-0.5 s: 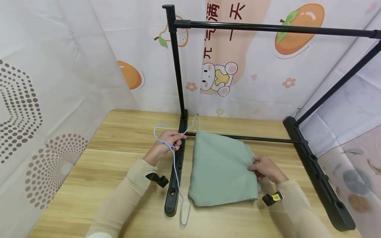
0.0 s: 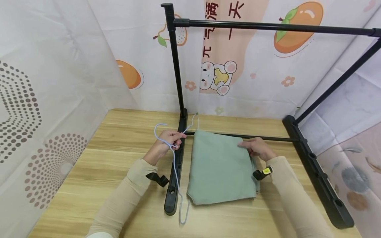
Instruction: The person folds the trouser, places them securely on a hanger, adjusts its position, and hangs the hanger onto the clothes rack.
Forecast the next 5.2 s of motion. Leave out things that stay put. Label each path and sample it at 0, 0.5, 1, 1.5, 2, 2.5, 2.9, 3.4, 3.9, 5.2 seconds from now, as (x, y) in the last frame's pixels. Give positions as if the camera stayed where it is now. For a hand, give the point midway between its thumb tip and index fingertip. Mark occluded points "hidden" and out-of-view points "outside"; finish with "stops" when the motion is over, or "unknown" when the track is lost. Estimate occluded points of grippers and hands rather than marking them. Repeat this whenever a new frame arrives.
right hand: (239, 146) (241, 144) (247, 146) (249, 159) (253, 180) (255, 184) (255, 173) (251, 170) (246, 168) (188, 170)

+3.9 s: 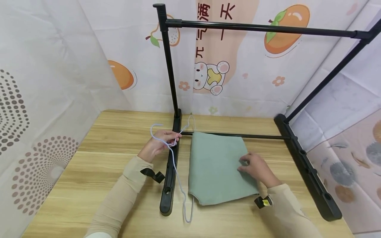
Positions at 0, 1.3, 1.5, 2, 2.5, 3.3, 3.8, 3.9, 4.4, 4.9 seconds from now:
green trousers: (220, 168) (220, 168) (220, 168) (220, 168) (220, 168) (211, 152) (207, 148) (207, 144) (213, 134) (214, 132)
light blue wire hanger: (176, 158) (178, 157) (178, 157) (178, 157) (179, 155) (196, 130) (213, 94) (214, 90) (221, 83) (225, 81)
left hand: (177, 136) (179, 136) (179, 135) (180, 136) (180, 134) (189, 102) (195, 68) (195, 65) (198, 63) (205, 61)
right hand: (240, 167) (183, 169) (177, 174) (173, 178) (175, 175) (191, 143) (212, 104) (216, 99) (229, 94) (242, 95)

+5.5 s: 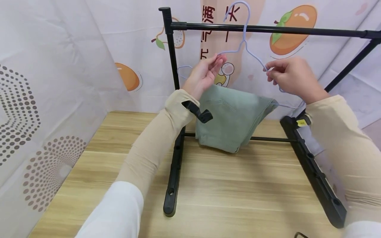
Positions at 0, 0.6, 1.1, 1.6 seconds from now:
light blue wire hanger: (243, 63) (243, 63) (241, 65) (239, 71)
left hand: (217, 52) (221, 52) (220, 55) (220, 62)
right hand: (266, 70) (269, 62) (265, 64) (262, 74)

